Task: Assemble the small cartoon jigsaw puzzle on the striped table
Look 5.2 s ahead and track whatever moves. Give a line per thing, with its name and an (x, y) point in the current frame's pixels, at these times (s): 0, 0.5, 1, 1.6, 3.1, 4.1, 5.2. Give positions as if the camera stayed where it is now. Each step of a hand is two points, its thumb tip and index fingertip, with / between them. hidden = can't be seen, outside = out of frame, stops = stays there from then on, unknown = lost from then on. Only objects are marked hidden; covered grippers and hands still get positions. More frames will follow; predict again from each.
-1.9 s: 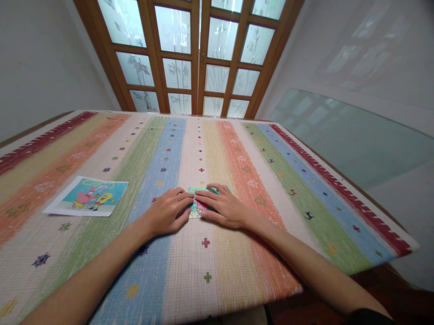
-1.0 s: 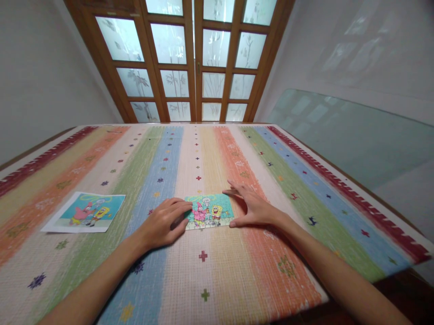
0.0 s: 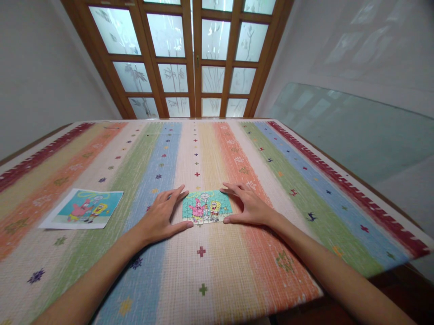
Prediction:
right hand: (224, 223)/(218, 182) (223, 224)/(219, 187) (224, 224)/(219, 183) (225, 224)/(221, 180) (224, 222)/(219, 184) (227, 221)/(220, 187) (229, 221)/(221, 193)

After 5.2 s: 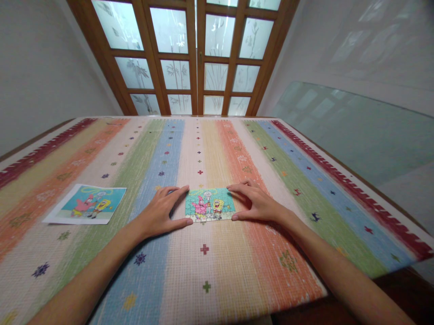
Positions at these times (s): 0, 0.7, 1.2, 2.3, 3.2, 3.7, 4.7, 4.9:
printed cartoon reference picture: (87, 204) (87, 204) (87, 204) hidden (175, 167) (209, 166) (208, 169) (208, 170)
right hand: (233, 219)/(224, 192) (232, 219)/(223, 193) (232, 218)/(224, 193) (232, 218)/(224, 195) (228, 190)/(222, 183) (225, 166)/(228, 174) stops

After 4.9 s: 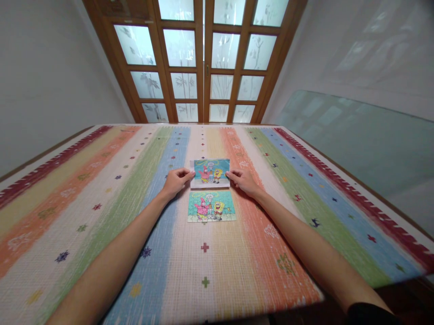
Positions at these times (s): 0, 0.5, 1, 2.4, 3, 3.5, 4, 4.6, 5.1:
printed cartoon reference picture: (210, 173) (210, 173) (210, 173) (209, 173) (207, 173) (178, 174) (166, 181) (155, 188) (153, 189)
left hand: (199, 173)/(192, 179) (198, 172)/(192, 178) (197, 172)/(191, 178) (198, 172)/(190, 179) (195, 171)/(188, 179) (167, 173)/(159, 181) unknown

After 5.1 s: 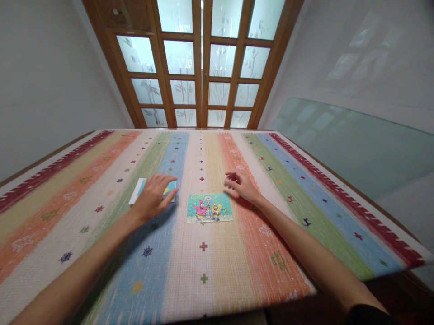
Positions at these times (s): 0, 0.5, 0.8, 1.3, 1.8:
left hand: (175, 190)/(177, 182) (194, 220)/(196, 195) stops
right hand: (224, 182)/(224, 177) (230, 224)/(223, 187) (229, 222)/(223, 188) (227, 222)/(222, 190) (225, 220)/(218, 195)

